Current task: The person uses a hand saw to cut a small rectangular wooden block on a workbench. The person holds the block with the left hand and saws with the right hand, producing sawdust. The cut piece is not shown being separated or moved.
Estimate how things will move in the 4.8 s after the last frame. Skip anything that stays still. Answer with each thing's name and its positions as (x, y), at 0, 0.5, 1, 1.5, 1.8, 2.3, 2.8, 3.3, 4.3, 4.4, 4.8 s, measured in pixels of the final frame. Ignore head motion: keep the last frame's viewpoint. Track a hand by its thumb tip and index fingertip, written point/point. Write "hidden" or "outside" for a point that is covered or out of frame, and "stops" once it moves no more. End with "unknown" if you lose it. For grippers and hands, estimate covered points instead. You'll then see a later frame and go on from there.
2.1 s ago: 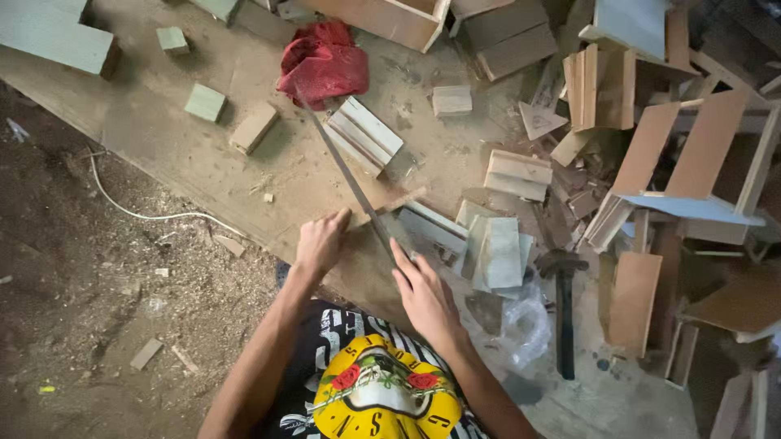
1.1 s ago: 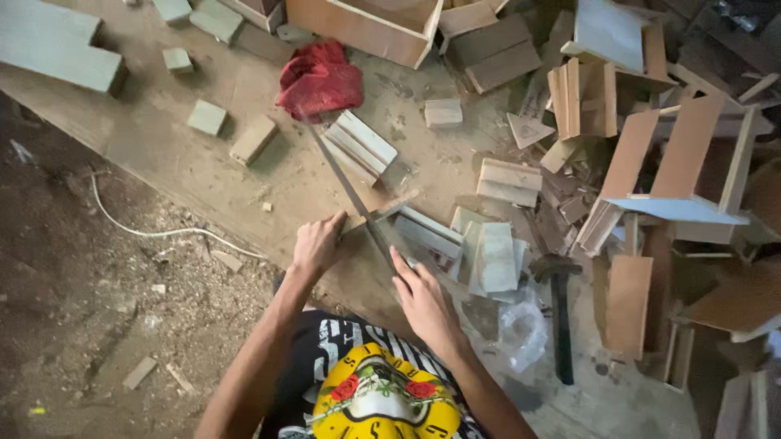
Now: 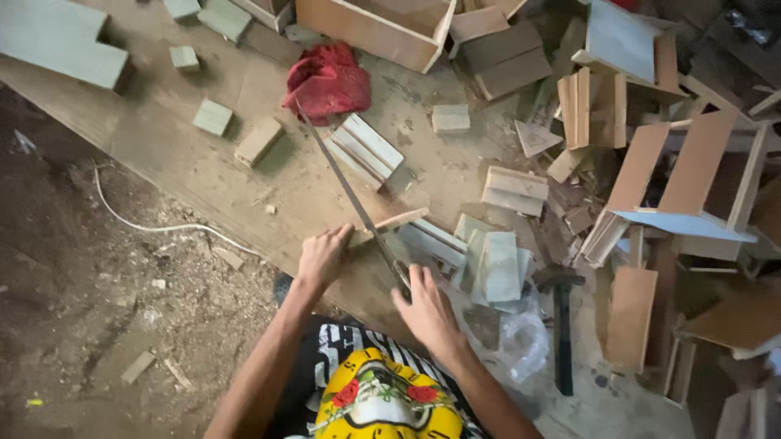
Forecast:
hand saw with black handle: (359, 210) (365, 204) (357, 197) (371, 220) (364, 216) (356, 202) (358, 205) (359, 204) (347, 190) (354, 199) (355, 180)
small rectangular wooden block: (386, 227) (377, 225) (378, 213) (380, 213) (383, 224) (377, 218) (377, 208) (377, 211) (377, 214) (381, 223) (381, 205)
left hand: (346, 238)/(347, 225) (344, 240)/(344, 227) (337, 228)/(339, 216) (344, 234)/(342, 224) (341, 234)/(345, 216) (342, 231)/(341, 214) (337, 222)/(337, 212) (338, 227)/(338, 213) (338, 231)/(340, 222) (340, 232)/(342, 219) (344, 223)/(340, 213)
right hand: (392, 284)/(408, 260) (403, 309)/(413, 281) (403, 290)/(410, 276) (405, 288)/(411, 277) (402, 288)/(407, 277) (401, 276)/(406, 266) (404, 280)/(408, 271) (401, 275)/(406, 266) (397, 267)/(401, 258) (399, 277)/(403, 269) (395, 266)/(400, 258)

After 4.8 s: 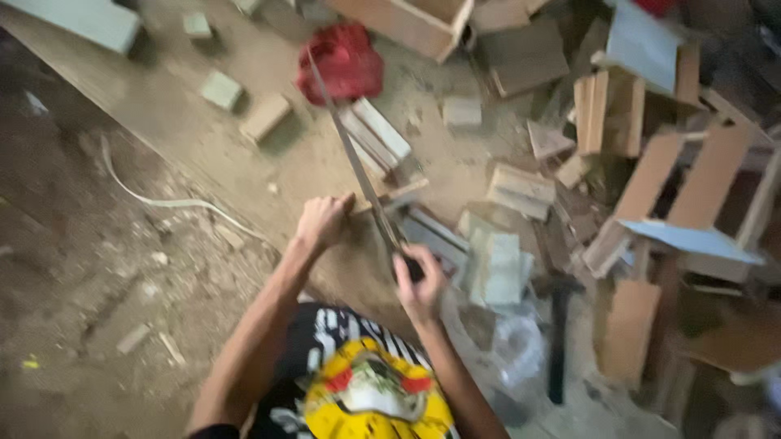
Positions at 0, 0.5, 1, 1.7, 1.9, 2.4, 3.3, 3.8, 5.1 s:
hand saw with black handle: (361, 173) (361, 183) (369, 205) (358, 168) (385, 229) (370, 199) (383, 226) (397, 258) (391, 240)
right hand: (399, 261)/(404, 253) (403, 266)/(407, 258) (416, 284)/(418, 275) (401, 251)/(404, 244) (426, 312)/(430, 302) (407, 281)/(409, 273) (423, 306)/(427, 297) (439, 346)/(441, 336) (432, 321)/(435, 311)

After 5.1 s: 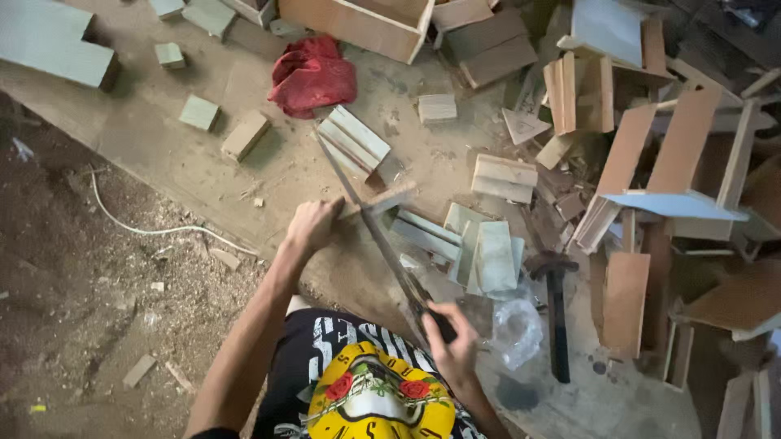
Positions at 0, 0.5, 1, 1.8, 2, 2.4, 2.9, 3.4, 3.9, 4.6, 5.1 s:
hand saw with black handle: (378, 238) (392, 259) (359, 212) (365, 210) (353, 183) (365, 198) (362, 201) (367, 199) (388, 234) (375, 204) (383, 209)
small rectangular wooden block: (375, 205) (377, 206) (375, 211) (378, 203) (379, 204) (383, 201) (378, 199) (387, 209) (385, 203) (393, 213) (394, 200)
left hand: (337, 217)/(336, 210) (333, 218)/(335, 208) (336, 220)/(337, 206) (337, 218)/(338, 204) (339, 219)/(339, 204) (343, 214)/(343, 206) (346, 212)/(341, 198) (354, 218)/(346, 208) (349, 212)/(343, 207) (361, 214)/(350, 210) (358, 215)/(353, 208)
right hand: (425, 315)/(427, 305) (441, 336)/(444, 324) (406, 292)/(408, 285) (415, 294)/(419, 286) (400, 268)/(402, 261) (405, 267)/(409, 260) (415, 285)/(418, 278) (408, 276)/(411, 268) (432, 316)/(433, 306) (418, 279)/(420, 271) (419, 292)/(420, 284)

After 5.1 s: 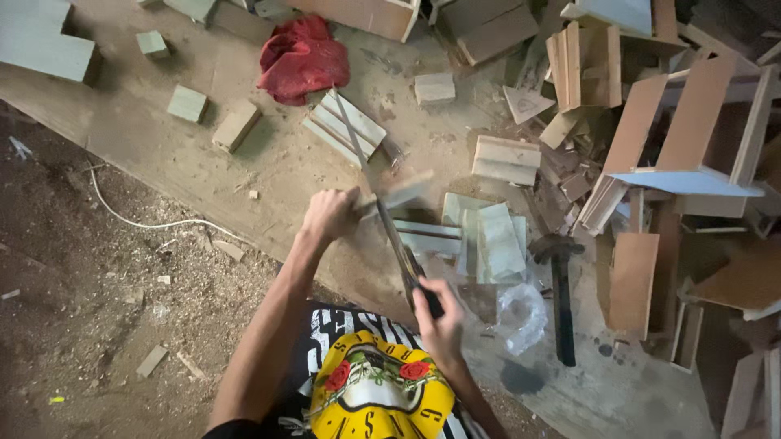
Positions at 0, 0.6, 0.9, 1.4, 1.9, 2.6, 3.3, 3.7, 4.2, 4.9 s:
hand saw with black handle: (381, 207) (370, 187) (379, 198) (384, 212) (395, 189) (369, 164) (374, 161) (379, 166) (366, 162) (362, 161)
right hand: (419, 290)/(420, 282) (409, 260)/(411, 253) (412, 283)/(413, 276) (430, 303)/(431, 292) (444, 302)/(446, 292) (424, 256)/(425, 248) (418, 249)/(419, 240) (435, 243)/(436, 236) (417, 244)/(417, 236) (398, 238)/(398, 233)

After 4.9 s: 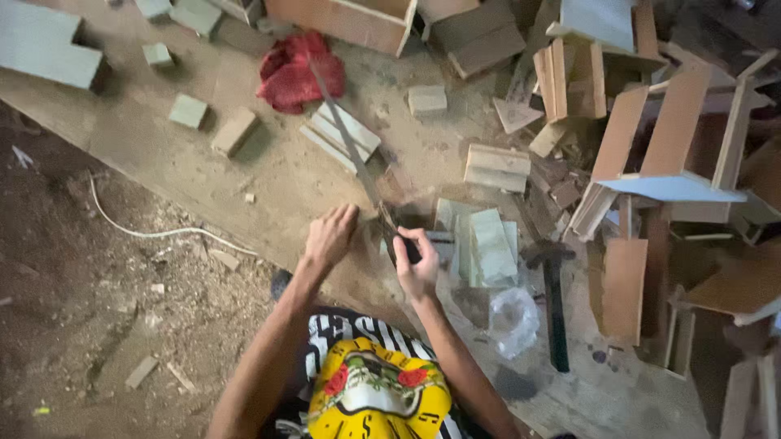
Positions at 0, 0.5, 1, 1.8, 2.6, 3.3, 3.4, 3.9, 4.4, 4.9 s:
hand saw with black handle: (360, 168) (369, 183) (401, 251) (393, 223) (380, 203) (386, 203) (382, 194) (392, 211) (386, 205) (377, 182)
small rectangular wooden block: (387, 216) (396, 215) (393, 205) (383, 188) (382, 208) (401, 220) (396, 218) (397, 202) (392, 196) (394, 223)
left hand: (358, 227)/(353, 217) (353, 222)/(354, 213) (357, 214)/(352, 203) (351, 209)/(345, 203) (342, 214)/(344, 217) (360, 214)/(352, 208) (363, 232)/(358, 210) (365, 216)/(355, 203) (357, 216)/(352, 199) (360, 224)/(360, 208)
right hand: (395, 244)/(395, 238) (414, 267)/(415, 261) (450, 336)/(449, 328) (450, 317)/(449, 312) (428, 281)/(428, 273) (413, 275)/(414, 269) (411, 273)/(413, 266) (429, 295)/(430, 289) (425, 290)/(426, 284) (412, 258)/(413, 253)

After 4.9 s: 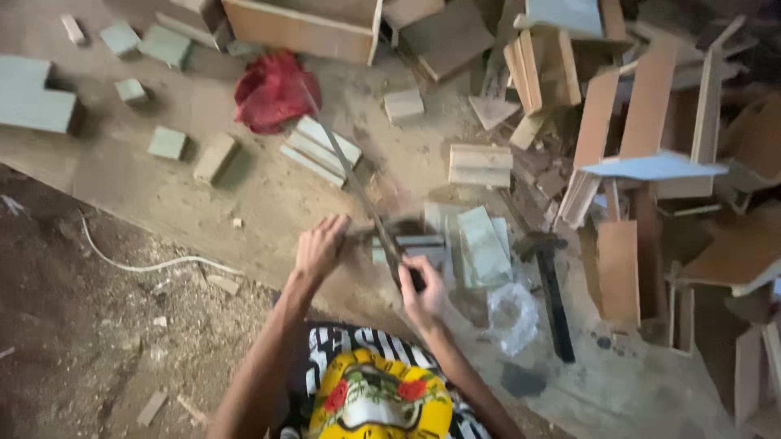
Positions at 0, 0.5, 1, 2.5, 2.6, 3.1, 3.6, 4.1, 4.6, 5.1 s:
hand saw with black handle: (359, 190) (369, 196) (370, 201) (389, 240) (385, 227) (371, 204) (379, 227) (382, 235) (375, 211) (360, 177)
small rectangular wooden block: (382, 229) (391, 220) (394, 224) (383, 207) (380, 200) (382, 203) (376, 207) (378, 207) (382, 200) (386, 207)
left hand: (348, 234)/(346, 217) (358, 226)/(348, 214) (361, 235)/(352, 224) (354, 218)/(343, 210) (353, 217)/(342, 207) (357, 228)/(351, 216) (350, 220)/(338, 210) (345, 222)/(337, 210) (342, 220)/(340, 209) (353, 227)/(348, 214)
right hand: (401, 263)/(402, 257) (398, 259)/(400, 255) (412, 275)/(413, 270) (438, 314)/(436, 310) (440, 313)/(438, 307) (426, 286)/(425, 279) (430, 306)/(430, 299) (427, 309)/(426, 302) (418, 289)/(418, 282) (405, 255)/(406, 250)

